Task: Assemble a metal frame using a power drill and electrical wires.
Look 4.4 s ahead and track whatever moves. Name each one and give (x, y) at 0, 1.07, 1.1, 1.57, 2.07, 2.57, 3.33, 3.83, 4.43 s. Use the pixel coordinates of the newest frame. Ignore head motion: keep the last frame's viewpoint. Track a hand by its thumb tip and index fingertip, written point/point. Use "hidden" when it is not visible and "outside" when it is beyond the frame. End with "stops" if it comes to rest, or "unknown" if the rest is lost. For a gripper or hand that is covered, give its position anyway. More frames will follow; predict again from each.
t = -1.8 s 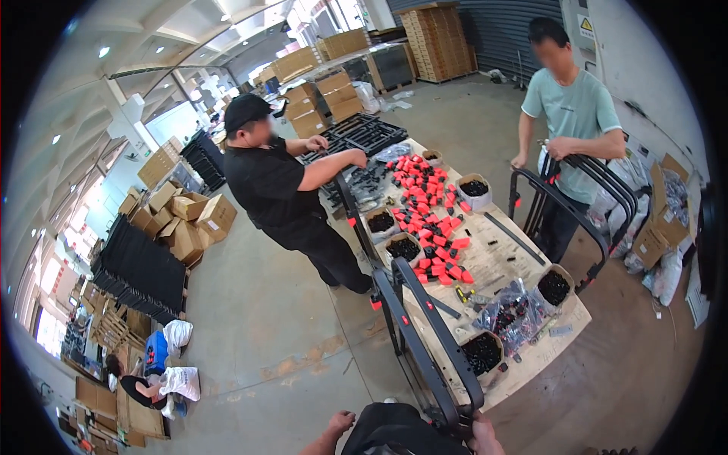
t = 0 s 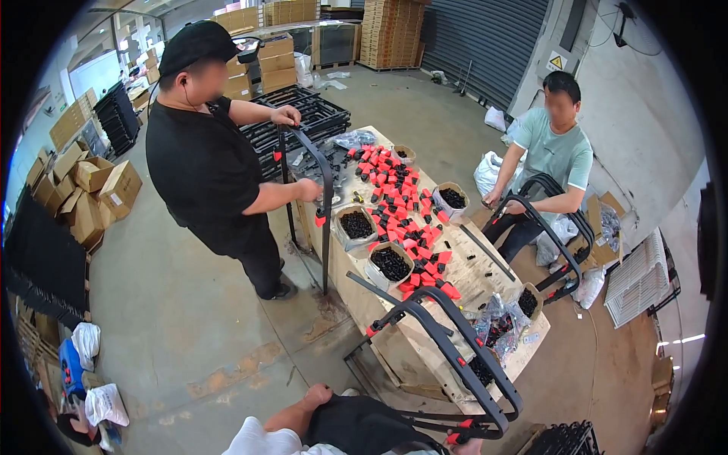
black metal frame with red clips: (446, 353) (448, 357) (448, 358) (450, 357) (449, 355) (451, 357) (450, 359) (450, 360) (439, 366)
left hand: (331, 390)/(328, 389) (340, 382)/(336, 381) (339, 382)/(335, 381) (342, 381)/(339, 380) (341, 383)/(336, 382) (344, 380)/(340, 378) (345, 354)/(342, 355) (338, 202)/(336, 204) (300, 170)/(302, 180)

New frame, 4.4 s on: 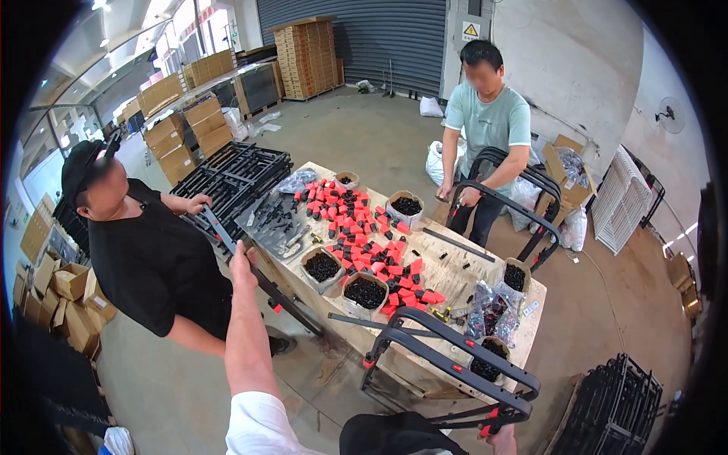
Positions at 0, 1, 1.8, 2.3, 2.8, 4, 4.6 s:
black metal frame with red clips: (460, 347) (433, 343) (443, 339) (450, 352) (436, 365) (570, 373) (640, 280)
black metal frame with red clips: (444, 369) (421, 367) (441, 357) (448, 367) (433, 379) (575, 388) (640, 295)
black metal frame with red clips: (253, 273) (338, 397) (413, 390) (430, 385) (415, 391) (563, 406) (634, 307)
left hand: (241, 240)/(247, 249) (339, 393)/(346, 398) (427, 417)/(427, 415) (372, 335)/(378, 349) (358, 340)/(367, 347) (505, 415)/(509, 418) (607, 283)/(606, 289)
right hand: (509, 408)/(496, 415) (496, 406)/(485, 413) (503, 412)/(483, 416) (508, 412)/(491, 415) (504, 419)/(492, 415) (619, 374)/(611, 380) (659, 309)/(653, 313)

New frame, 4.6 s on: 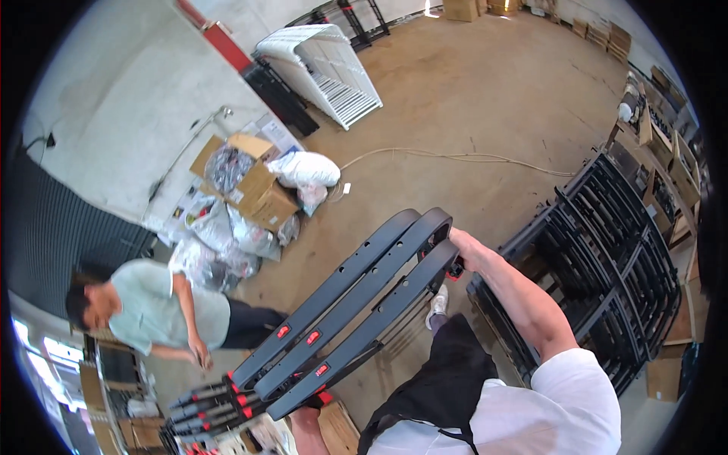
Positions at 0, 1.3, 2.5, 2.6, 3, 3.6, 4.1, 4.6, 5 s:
black metal frame with red clips: (321, 300) (541, 57) (627, 80) (631, 83) (639, 70) stops
black metal frame with red clips: (348, 307) (537, 22) (622, 69) (626, 72) (634, 99) (634, 68) stops
black metal frame with red clips: (355, 341) (529, 17) (616, 60) (620, 64) (627, 92) (628, 65) stops
long gray padded roll wrapped in tape: hidden (636, 113) (636, 113) (636, 113) (636, 113) (636, 113) (632, 102) (634, 96) (633, 96)
left hand: (285, 381)/(298, 376) (496, 28)/(501, 37) (621, 78)/(618, 79) (623, 81)/(621, 82) (629, 75)/(630, 78) (638, 96)/(635, 103) stops
right hand: (431, 225)/(425, 246) (576, 90)/(570, 88) (616, 100)/(615, 100) (620, 104)/(618, 104) (611, 107)/(606, 113) (590, 84)/(587, 86) (615, 81)/(615, 87) (633, 70)/(636, 75) (632, 69)/(635, 75)

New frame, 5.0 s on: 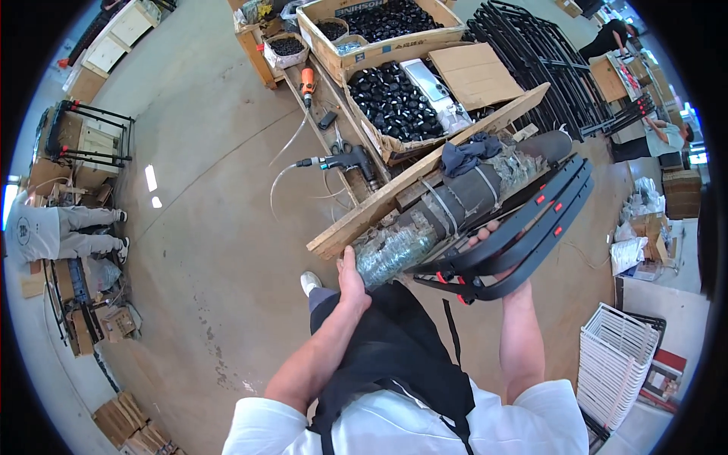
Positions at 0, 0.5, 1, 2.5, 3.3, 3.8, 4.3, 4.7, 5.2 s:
black metal frame with red clips: (535, 255) (518, 220) (525, 242) (366, 31) (375, 74) (387, 104) (386, 90) stops
black pneumatic drill with hose: (350, 160) (350, 160) (350, 160) (350, 160) (350, 160) (362, 161) (344, 166) (311, 216) (388, 204)
long gray padded roll wrapped in tape: (461, 206) (478, 191) stops
left hand: (343, 247)/(351, 248) (431, 277)/(434, 269) (520, 301)/(524, 271) (261, 0)/(255, 11) outside (307, 9)/(312, 10) (349, 97)/(354, 105) (388, 200)/(390, 216) (427, 244)/(411, 254)
right hand: (527, 228)/(492, 224) (508, 235)/(492, 226) (442, 289)/(434, 289) (458, 209)/(467, 194) (355, 195)/(368, 196) (355, 170)/(358, 185) (334, 170)/(345, 185) (300, 217)/(288, 237) (380, 227)/(358, 248)

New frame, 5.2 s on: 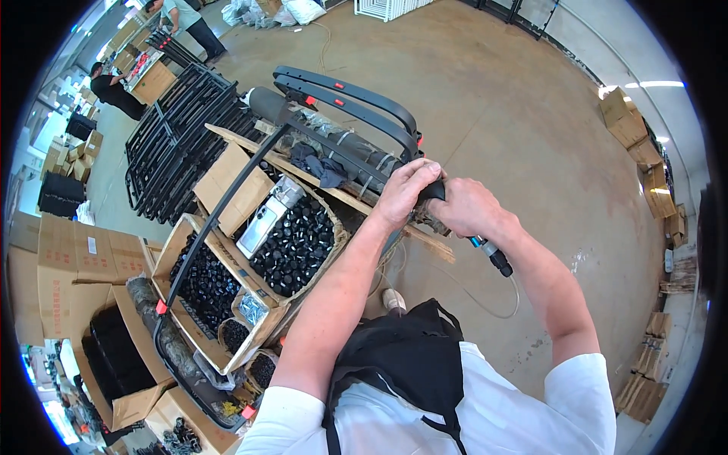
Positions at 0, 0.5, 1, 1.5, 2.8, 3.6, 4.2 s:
black pneumatic drill with hose: (438, 196) (435, 193) (441, 193) (305, 116) (273, 97) (191, 207) (196, 342)
left hand: (435, 168)/(443, 178) (437, 172)/(442, 177) (452, 172)/(453, 179) (308, 91)/(320, 97) (270, 80)/(280, 84) (187, 229)/(214, 223) (192, 329)/(203, 336)
right hand: (435, 207)/(452, 218) (430, 211)/(444, 221) (441, 216)/(446, 211) (311, 131)/(329, 141) (280, 110)/(285, 112) (217, 213)/(207, 189) (221, 345)/(199, 328)

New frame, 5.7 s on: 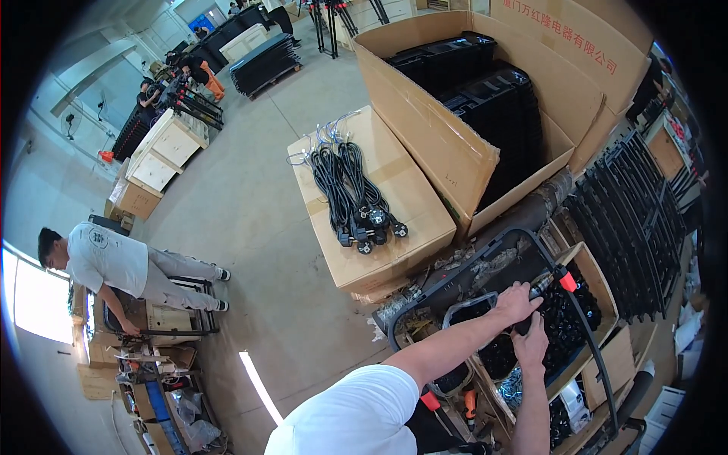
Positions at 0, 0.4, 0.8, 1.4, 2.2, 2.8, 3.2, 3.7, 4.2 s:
black pneumatic drill with hose: (528, 307) (526, 309) (526, 312) (522, 325) (524, 321) (532, 313) (532, 315) (530, 316) (481, 380)
left hand: (540, 301)/(525, 292) (539, 304)/(524, 293) (538, 308)/(523, 298) (532, 323)/(516, 311) (535, 318)/(521, 304) (541, 312)/(528, 297) (541, 318)/(527, 301) (539, 318)/(525, 300) (486, 385)/(478, 372)
right hand: (516, 332)/(536, 310) (514, 332)/(529, 316) (512, 334)/(526, 319) (502, 353)/(528, 335) (504, 348)/(532, 327) (510, 340)/(537, 319) (508, 342)/(529, 324) (507, 343)/(527, 326) (451, 410)/(482, 395)

